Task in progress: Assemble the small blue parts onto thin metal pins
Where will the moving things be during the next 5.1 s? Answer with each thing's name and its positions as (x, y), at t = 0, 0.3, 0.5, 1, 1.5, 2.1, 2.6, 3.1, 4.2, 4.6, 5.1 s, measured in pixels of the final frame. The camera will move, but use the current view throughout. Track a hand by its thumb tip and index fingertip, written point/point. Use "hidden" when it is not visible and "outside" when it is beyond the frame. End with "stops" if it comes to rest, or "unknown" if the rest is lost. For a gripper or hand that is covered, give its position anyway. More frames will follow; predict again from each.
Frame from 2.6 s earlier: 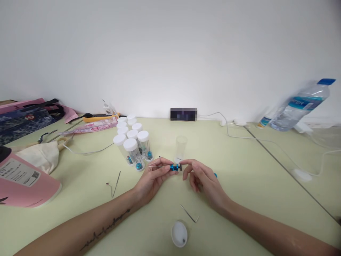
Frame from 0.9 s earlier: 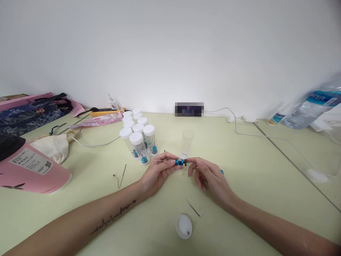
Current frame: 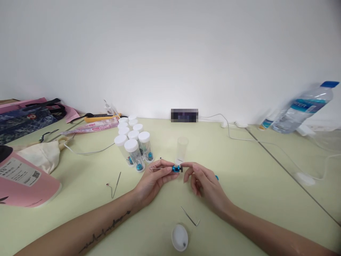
blue and black assembly with metal pins: (176, 169) (176, 169) (177, 169) (177, 169) (177, 169) (177, 169) (177, 169) (177, 169) (180, 179) (181, 183) (180, 181)
left hand: (171, 168)/(173, 166) (172, 168)/(173, 165) (172, 168)/(173, 166) (172, 168)/(173, 166) (172, 168)/(173, 166) (172, 168)/(173, 166) (172, 168)/(173, 166) (172, 168)/(173, 166) (180, 182)/(177, 180) (184, 191)/(183, 177) (182, 185)/(182, 181)
right hand: (194, 165)/(182, 165) (194, 165)/(182, 163) (195, 164)/(182, 164) (194, 165)/(181, 164) (193, 165)/(182, 162) (194, 165)/(182, 163) (194, 165)/(182, 163) (194, 165)/(182, 178) (187, 177)/(188, 194) (187, 180)/(189, 190) (187, 180)/(188, 194)

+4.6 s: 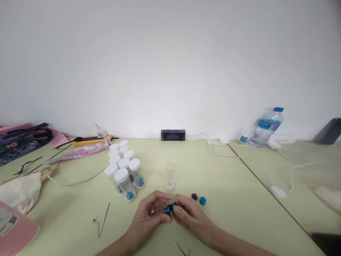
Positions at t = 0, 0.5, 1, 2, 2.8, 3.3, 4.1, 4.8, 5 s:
blue and black assembly with metal pins: (169, 209) (169, 207) (173, 223) (185, 160) (172, 166) (172, 172) (173, 172) (169, 176) (168, 177)
left hand: (172, 217)/(170, 202) (170, 212)/(171, 207) (172, 220)/(186, 234) (177, 181)/(176, 173) (173, 180)/(172, 170) (175, 182)/(175, 169) (175, 181)/(176, 170) (175, 181)/(172, 171) (176, 183)/(171, 171)
right hand: (174, 205)/(177, 216) (174, 206)/(177, 220) (183, 213)/(171, 203) (195, 155)/(187, 158) (186, 165)/(181, 173) (185, 164)/(180, 171) (196, 161)/(184, 164) (186, 174)/(178, 170) (185, 182)/(178, 177)

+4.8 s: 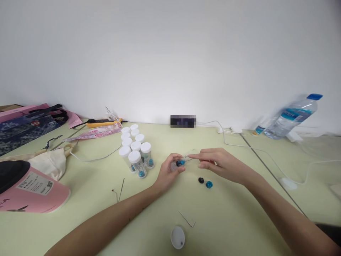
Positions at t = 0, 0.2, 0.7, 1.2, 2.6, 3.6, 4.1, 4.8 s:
blue and black assembly with metal pins: (181, 163) (179, 163) (180, 162) (174, 158) (177, 159) (175, 159) (174, 158) (176, 156)
clear plastic tube: (180, 163) (179, 163) (180, 163) (173, 152) (176, 156) stops
white tube cap: (177, 238) (177, 238) (177, 238) (177, 238) (189, 169) stops
left hand: (185, 167)/(182, 157) (186, 168)/(181, 158) (186, 167)/(184, 159) (173, 154)/(177, 154) (174, 155)/(180, 157) (173, 155)/(179, 156) (170, 153)/(177, 154) (178, 158)/(175, 155)
right hand: (199, 163)/(189, 157) (197, 170)/(189, 164) (201, 166)/(193, 159) (183, 223)/(179, 208) (195, 168)/(188, 169) (203, 169)/(197, 172) (192, 183)/(191, 189) (197, 185)/(196, 190)

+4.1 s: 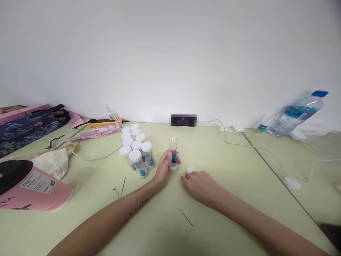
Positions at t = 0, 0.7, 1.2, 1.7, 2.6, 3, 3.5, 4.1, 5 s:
blue and black assembly with metal pins: (174, 157) (176, 155) (176, 156) (176, 156) (183, 165) (182, 165) (187, 166) (182, 161) hidden
clear plastic tube: (174, 153) (176, 152) (176, 153) (176, 153) (184, 165) (186, 162) (188, 163) (182, 159) (157, 181)
white tube cap: (190, 169) (190, 169) (190, 169) (190, 170) (199, 151) (199, 155) (193, 155) (183, 150) (157, 173)
left hand: (171, 152)/(178, 153) (178, 157)/(176, 154) (179, 157)/(176, 155) (179, 157)/(176, 154) (184, 162)/(190, 158) (186, 165)/(190, 157) (189, 168)/(192, 162) (184, 164)/(182, 150) (159, 183)/(161, 171)
right hand: (193, 182)/(192, 188) (198, 183)/(196, 189) (195, 184)/(193, 188) (192, 173)/(198, 177) (201, 155)/(194, 148) (203, 158)/(192, 150) (198, 159)/(186, 146) (205, 161)/(183, 147) (198, 187)/(193, 188)

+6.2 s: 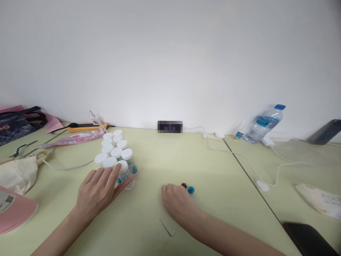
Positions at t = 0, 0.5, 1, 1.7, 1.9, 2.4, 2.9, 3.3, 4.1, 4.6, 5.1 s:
small black round part: (184, 186) (184, 186) (184, 186) (184, 186) (184, 186) (183, 186) (158, 181) (151, 184) stops
small blue round part: (191, 190) (191, 190) (191, 190) (191, 190) (191, 190) (191, 190) (191, 190) (176, 191) (145, 199) (148, 191) (150, 190)
bent metal pin with hooked end: (95, 204) (95, 204) (95, 204) (132, 216) (145, 218) (147, 220) stops
left hand: (126, 178)/(122, 166) (117, 178)/(97, 150) (82, 186)/(84, 183) (124, 225)/(124, 229) (139, 227)/(140, 227) (183, 191)/(185, 184) (158, 183)/(161, 185) (182, 206)/(175, 197) (145, 202)/(149, 200) (149, 198)/(152, 188) (148, 185)/(154, 188)
right hand: (175, 199)/(171, 205) (171, 193)/(167, 197) (167, 202)/(168, 210) (182, 192)/(180, 198) (195, 183)/(191, 184) (195, 187)/(195, 188) (187, 192)/(187, 194) (196, 185)/(193, 193) (193, 186)/(191, 194) (188, 191)/(189, 194) (188, 191)/(190, 196)

